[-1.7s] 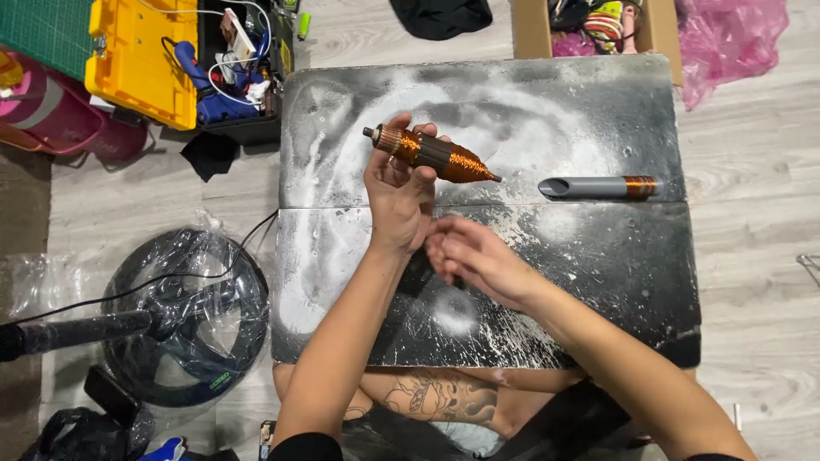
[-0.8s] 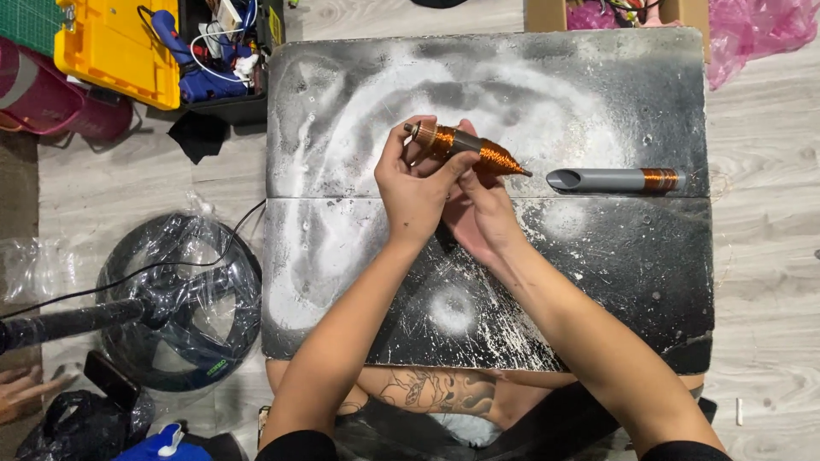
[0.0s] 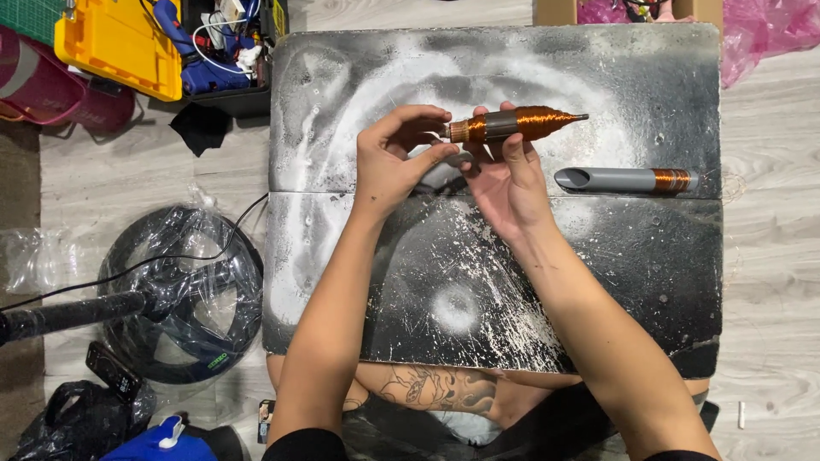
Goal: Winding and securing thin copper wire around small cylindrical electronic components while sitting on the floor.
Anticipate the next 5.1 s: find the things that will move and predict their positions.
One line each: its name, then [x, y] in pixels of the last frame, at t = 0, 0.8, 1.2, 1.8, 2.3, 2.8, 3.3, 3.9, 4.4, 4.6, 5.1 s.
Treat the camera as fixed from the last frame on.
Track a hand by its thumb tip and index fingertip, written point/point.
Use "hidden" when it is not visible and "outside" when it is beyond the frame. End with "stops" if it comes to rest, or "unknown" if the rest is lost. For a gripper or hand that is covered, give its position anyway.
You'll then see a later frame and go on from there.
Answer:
thin copper wire strand: hidden hidden hidden [444, 114] [430, 117] [420, 113] [433, 130] hidden hidden hidden hidden
left hand: [461, 147]/[444, 111] [426, 136]/[421, 100] [463, 155]/[456, 116] [429, 137]/[417, 101] [408, 125]/[392, 93] [381, 112]/[373, 91] [387, 119]/[375, 101] [522, 142]/[541, 98] [433, 178]/[456, 73] [444, 189]/[432, 95] [437, 152]/[443, 122]
right hand: [522, 129]/[504, 106] [526, 131]/[512, 100] [518, 136]/[498, 103] [534, 130]/[515, 98] [533, 132]/[514, 99] [534, 133]/[515, 99] [525, 131]/[497, 103] [509, 130]/[480, 115] [524, 122]/[490, 99] stops

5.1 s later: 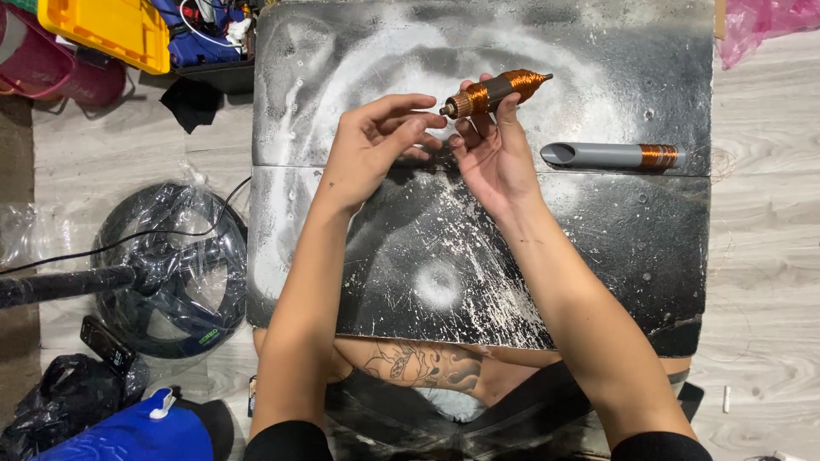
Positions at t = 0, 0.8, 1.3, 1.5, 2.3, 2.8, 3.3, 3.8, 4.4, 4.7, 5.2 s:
copper-wound motor armature: [496, 92] [499, 90] [498, 90] [503, 89] [512, 95] [497, 105] [489, 90] [482, 112] stops
thin copper wire strand: hidden [416, 112] [399, 129] [396, 127] hidden hidden hidden hidden hidden hidden hidden
left hand: [426, 128]/[433, 98] [384, 130]/[383, 120] [344, 153]/[345, 142] [327, 195]/[324, 188] [223, 333]/[223, 335] [161, 379]/[159, 389] [197, 389]/[194, 396] [202, 390]/[197, 381] [262, 297]/[249, 298] [234, 290]/[225, 288] [411, 352]/[392, 306]
right hand: [516, 100]/[485, 76] [521, 97]/[489, 73] [520, 97]/[489, 73] [523, 97]/[495, 70] [519, 97]/[500, 94] [495, 95]/[483, 108] [478, 91]/[499, 99] [320, 297]/[313, 273] [370, 346]/[369, 345] [414, 292]/[406, 287] [427, 306]/[409, 294]

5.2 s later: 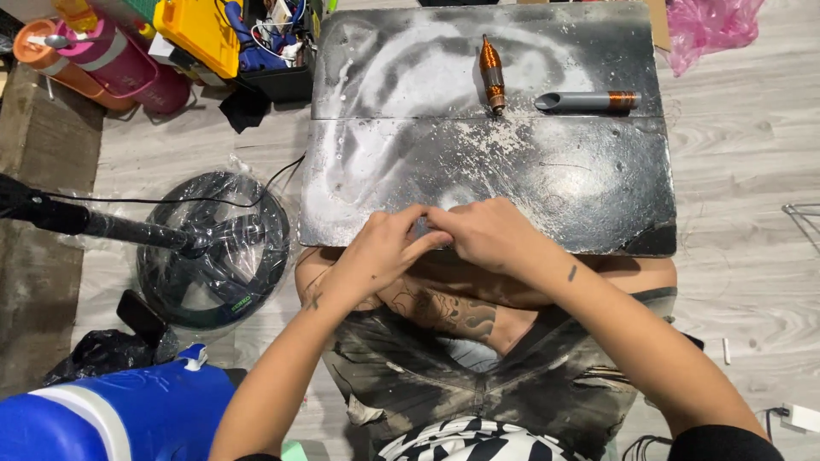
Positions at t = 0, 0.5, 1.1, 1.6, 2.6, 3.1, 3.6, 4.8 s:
left hand: [448, 237]/[429, 221] [342, 178]/[325, 211] [238, 178]/[225, 216] [209, 202]/[201, 227] [442, 175]/[450, 179] [466, 178]/[475, 178] [443, 160]/[448, 164] [403, 178]/[399, 192]
right hand: [454, 230]/[439, 223] [511, 194]/[509, 196] [532, 162]/[539, 169] [576, 137]/[573, 140] [492, 167]/[492, 164] [484, 172]/[478, 167] [489, 179]/[480, 177] [509, 156]/[489, 152]

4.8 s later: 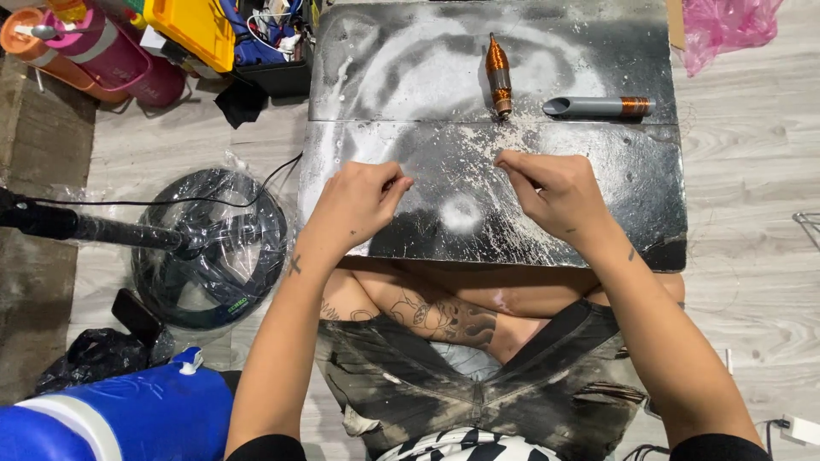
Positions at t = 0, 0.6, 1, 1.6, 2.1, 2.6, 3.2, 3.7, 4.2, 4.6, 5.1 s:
thin copper wire strand: [455, 169] [484, 169] [473, 167] [453, 168] [431, 171] [472, 172] [462, 176] [444, 171] [428, 173] [447, 171] [470, 168]
left hand: [401, 180]/[396, 195] [475, 181]/[477, 168] [457, 189]/[456, 170] [413, 212]/[413, 189] [372, 214]/[377, 186] [464, 184]/[469, 175] [430, 179]/[441, 178] [413, 159]/[422, 162] [359, 174]/[365, 173] [397, 182]/[401, 142] [448, 190]/[442, 172]
right hand: [511, 160]/[490, 155] [507, 165]/[487, 162] [507, 162]/[485, 163] [505, 154]/[485, 156] [503, 157]/[483, 156] [481, 178]/[469, 172] [489, 182]/[479, 180] [481, 194]/[467, 179] [505, 174]/[490, 174] [482, 166]/[477, 167] [493, 160]/[486, 162]

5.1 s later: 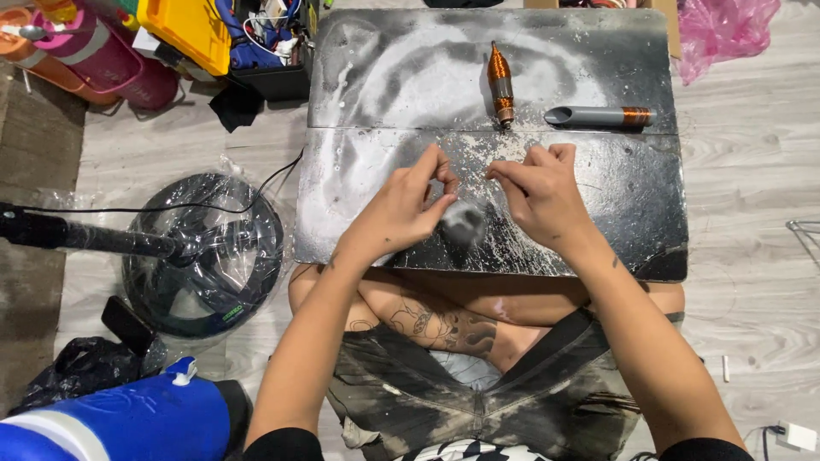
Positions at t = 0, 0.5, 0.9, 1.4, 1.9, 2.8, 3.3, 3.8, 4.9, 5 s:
thin copper wire strand: [473, 175] [472, 180] [472, 184] [448, 169] [337, 132] [475, 167] [389, 200] [300, 254] [478, 277] [483, 266]
left hand: [450, 197]/[444, 179] [346, 204]/[353, 168] [466, 195]/[473, 188] [394, 154]/[407, 167] [168, 133]/[181, 125] [467, 174]/[468, 172] [303, 225]/[296, 231] [66, 341]/[62, 348] [254, 285]/[248, 294] [231, 284]/[230, 289]
right hand: [496, 167]/[488, 169] [492, 177]/[484, 180] [477, 184]/[468, 185] [505, 170]/[482, 177] [542, 154]/[527, 155] [485, 166]/[480, 175] [497, 177]/[489, 188] [514, 179]/[504, 177] [719, 278]/[720, 272] [758, 263]/[758, 257]

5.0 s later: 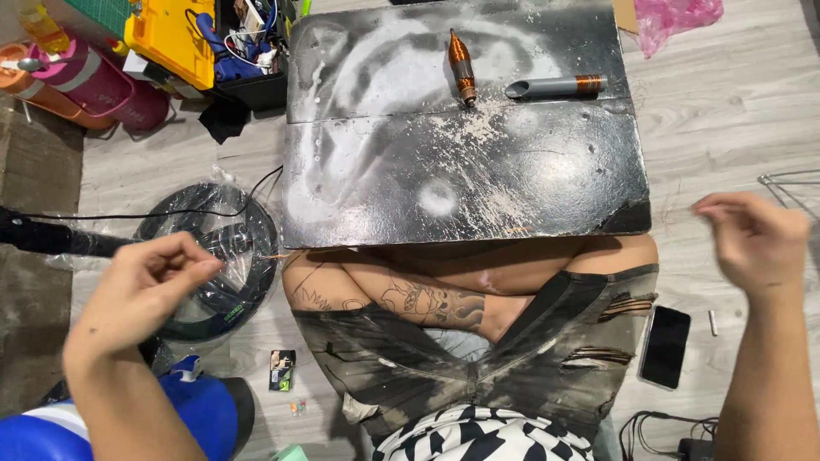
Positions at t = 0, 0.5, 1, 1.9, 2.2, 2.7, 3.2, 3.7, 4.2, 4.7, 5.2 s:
thin copper wire strand: [448, 236] [461, 219] hidden hidden hidden hidden hidden hidden hidden hidden hidden
left hand: [216, 271]/[215, 277] [168, 269]/[171, 277] [250, 262]/[260, 255] [527, 249]/[524, 250] [375, 186]/[378, 191] [209, 3]/[206, 1] [335, 125]/[335, 125] [343, 77]/[332, 56] [359, 115]/[334, 68] [556, 119]/[556, 115] [591, 115]/[589, 93]
right hand: [707, 209]/[705, 203] outside/[811, 151] [762, 209]/[757, 208] [544, 303]/[538, 275] [546, 306]/[520, 294] [398, 76]/[371, 43] [428, 224]/[406, 216] [501, 222]/[493, 225] [529, 224]/[536, 257] [536, 212]/[524, 237] [527, 212]/[534, 238]

